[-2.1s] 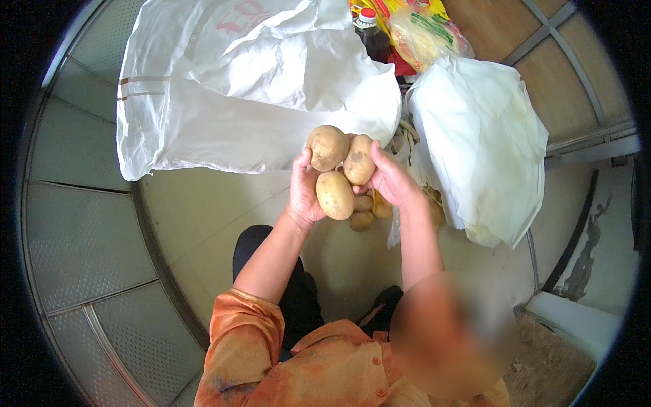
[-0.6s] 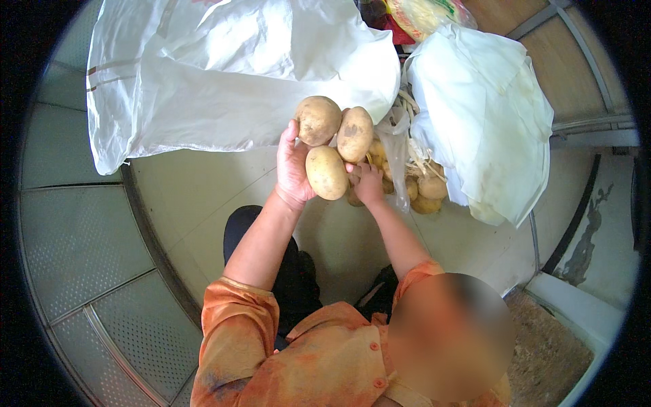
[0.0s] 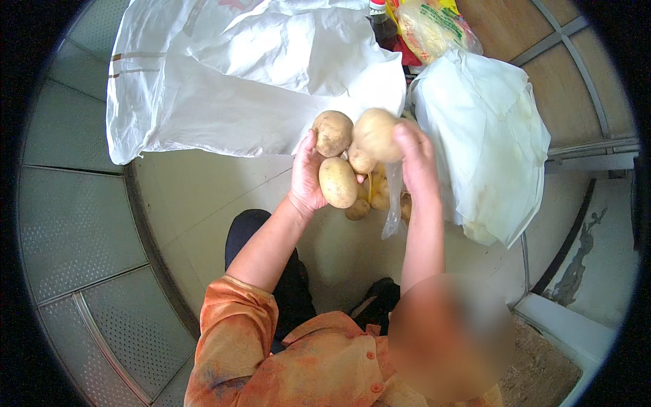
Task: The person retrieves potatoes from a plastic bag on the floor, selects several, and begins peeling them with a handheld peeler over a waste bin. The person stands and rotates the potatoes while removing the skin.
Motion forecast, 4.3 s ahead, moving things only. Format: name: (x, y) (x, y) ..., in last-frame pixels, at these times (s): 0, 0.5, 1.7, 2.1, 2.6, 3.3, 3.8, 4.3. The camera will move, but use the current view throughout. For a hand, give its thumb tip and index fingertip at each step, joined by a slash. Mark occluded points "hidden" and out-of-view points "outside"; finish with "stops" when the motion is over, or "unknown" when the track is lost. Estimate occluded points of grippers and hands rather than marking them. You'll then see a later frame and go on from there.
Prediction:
round brown potato: (332, 133) (336, 132) (326, 131) (337, 131) (346, 133) (346, 136) (348, 145) (350, 176)
pale oval potato: (338, 182) (339, 191) (333, 185) (342, 182) (346, 183) (346, 184) (345, 194) (350, 223)
dark-spotted oval potato: (361, 159) (375, 143) (366, 135) (380, 140) (398, 146) (399, 139) (431, 196) (416, 216)
oblong tan potato: (377, 134) (356, 157) (348, 152) (362, 152) (426, 151) (430, 137) (459, 198) (443, 215)
left hand: (310, 128)/(349, 129) (308, 132)/(354, 134) (299, 130)/(341, 130) (317, 130)/(352, 132) (331, 135)/(359, 129) (327, 135)/(359, 133) (320, 140)/(361, 140) (321, 171)/(359, 168)
right hand: (401, 128)/(389, 125) (388, 124)/(380, 115) (358, 179)/(361, 169) (361, 154)/(360, 126) (449, 149)/(422, 128) (457, 133)/(424, 117) (479, 193)/(452, 175) (460, 209)/(431, 197)

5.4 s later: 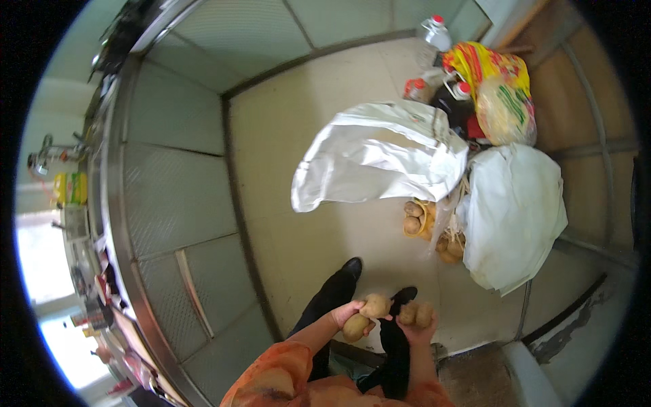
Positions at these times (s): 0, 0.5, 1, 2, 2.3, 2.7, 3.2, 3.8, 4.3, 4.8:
round brown potato: (374, 306) (218, 399) (156, 405) (113, 303) (113, 296) (125, 295) (126, 287) (126, 288) (118, 299) (118, 299)
pale oval potato: (356, 326) outside outside (130, 311) (129, 305) (146, 309) (150, 300) (150, 300) (143, 322) (157, 376)
dark-spotted oval potato: (408, 314) (366, 370) (252, 386) (132, 298) (117, 280) (123, 278) (130, 277) (129, 266) (128, 273) (116, 283)
oblong tan potato: (424, 314) (381, 384) (228, 398) (100, 282) (99, 273) (100, 272) (105, 271) (105, 259) stops
left hand: (361, 304)/(387, 310) (211, 395)/(243, 375) outside/(166, 385) (116, 309)/(124, 291) (112, 292)/(124, 289) (124, 288)/(138, 293) (127, 280)/(134, 288) (127, 287)/(142, 295) (123, 313)/(139, 308) (145, 372)/(151, 366)
right hand: (435, 310)/(418, 302) (413, 359)/(380, 351) (240, 377)/(243, 360) (115, 285)/(112, 268) (122, 285)/(114, 275) (126, 283)/(113, 271) (121, 270)/(117, 268) (121, 260)/(114, 246) (122, 265)/(113, 246) (129, 346)/(130, 335)

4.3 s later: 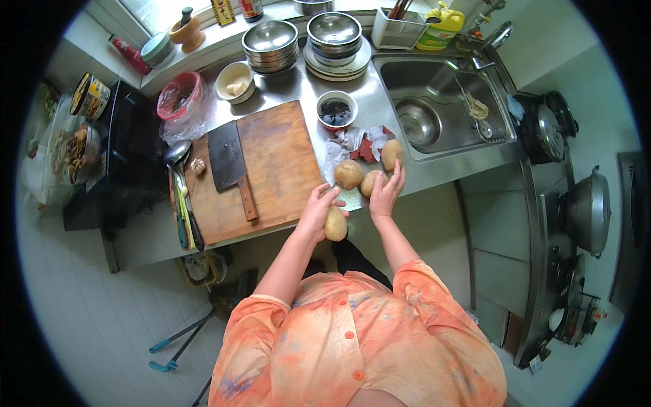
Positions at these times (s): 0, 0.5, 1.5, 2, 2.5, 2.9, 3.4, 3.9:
pale oval potato: (335, 223) (280, 253) (197, 324) (171, 306) (159, 305) (155, 329) stops
metal vegetable peeler: hidden hidden (134, 220) (145, 229) (156, 243) (155, 272) (141, 340) (142, 342)
left hand: (336, 188)/(328, 185) (261, 221)/(268, 220) (188, 326)/(188, 315) (162, 309)/(163, 297) (150, 305)/(151, 295) (147, 330)/(147, 321) (150, 334)/(152, 325) (151, 332)/(153, 323)
right hand: (379, 173)/(398, 162) (318, 231)/(319, 212) (163, 249)/(159, 241) (166, 226)/(159, 218) (173, 241)/(171, 230) (163, 267)/(168, 261) (158, 331)/(152, 326) (158, 328)/(152, 328)

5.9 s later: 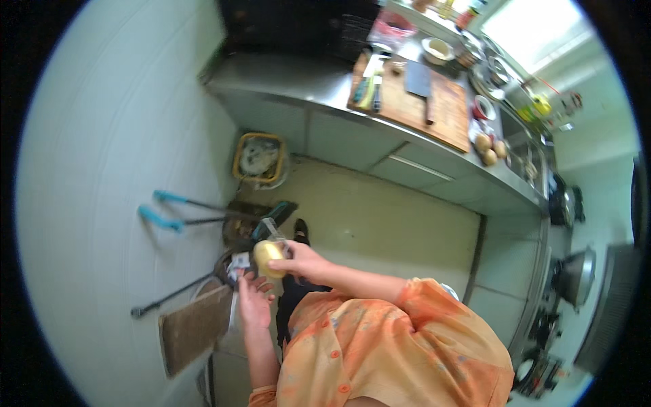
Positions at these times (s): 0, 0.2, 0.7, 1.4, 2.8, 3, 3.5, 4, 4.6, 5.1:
pale oval potato: (270, 258) (277, 293) (235, 332) (229, 345) (254, 367) (264, 361) (274, 285) (251, 211) (244, 180) (225, 177)
metal vegetable peeler: (278, 238) (278, 274) (239, 325) (236, 343) (270, 368) (280, 363) (288, 307) (262, 219) (256, 143) (231, 183)
left hand: (237, 279)/(252, 272) (228, 325)/(231, 319) outside unknown
right hand: (268, 265)/(270, 250) (275, 300)/(275, 280) (236, 336)/(237, 325) (228, 348)/(235, 340) (254, 378)/(260, 354) (266, 373)/(269, 349) (297, 313)/(296, 306) (276, 219)/(270, 212) (263, 144)/(262, 143) (246, 180)/(237, 172)

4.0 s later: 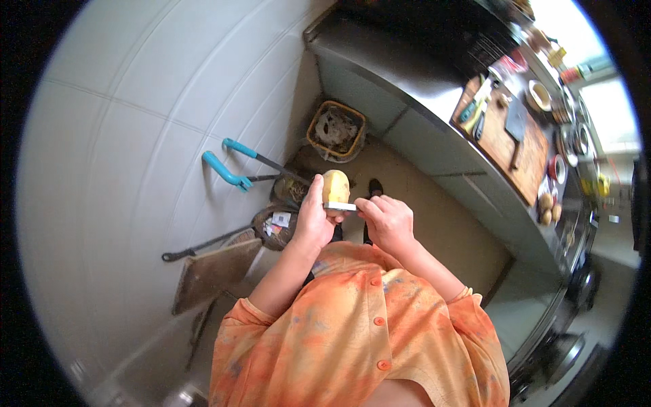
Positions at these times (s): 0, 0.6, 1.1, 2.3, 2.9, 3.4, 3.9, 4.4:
pale oval potato: (336, 192) (340, 160) (321, 151) (316, 151) (311, 157) (315, 155) (321, 155) (314, 157)
metal vegetable peeler: (349, 208) (354, 121) (332, 163) (329, 157) (346, 118) (331, 162) (333, 141) (333, 147)
left hand: (315, 173)/(339, 179) (315, 150)/(340, 149) (296, 141)/(322, 140) (292, 142)/(316, 139) (286, 147)/(313, 141) (292, 144)/(315, 139) (298, 140)/(321, 139) (285, 148)/(312, 137)
right hand: (363, 212)/(361, 204) (362, 125)/(360, 123) (348, 165)/(343, 155) (345, 157)/(340, 149) (352, 119)/(352, 116) (346, 164)/(339, 154) (347, 143)/(341, 135) (348, 146)/(343, 138)

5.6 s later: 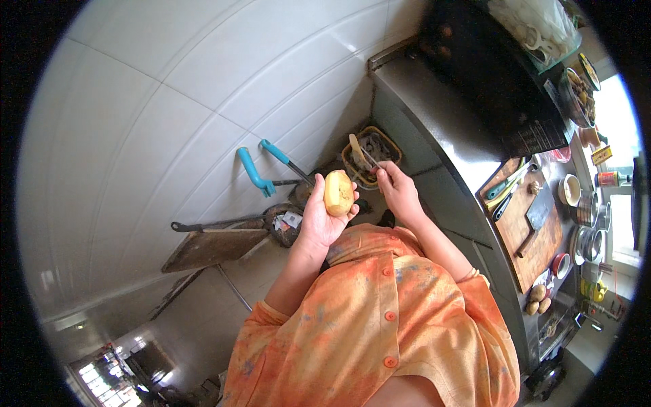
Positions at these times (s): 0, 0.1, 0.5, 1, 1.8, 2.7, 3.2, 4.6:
metal vegetable peeler: (371, 160) (376, 158) (380, 155) (357, 204) (363, 186) (379, 155) (360, 202) (357, 200)
right hand: (380, 172)/(379, 169) (384, 166)/(386, 162) (387, 168)/(384, 165) (374, 211)/(370, 200) (375, 194)/(375, 185) (388, 164)/(389, 160) (375, 205)/(374, 197) (371, 204)/(369, 196)

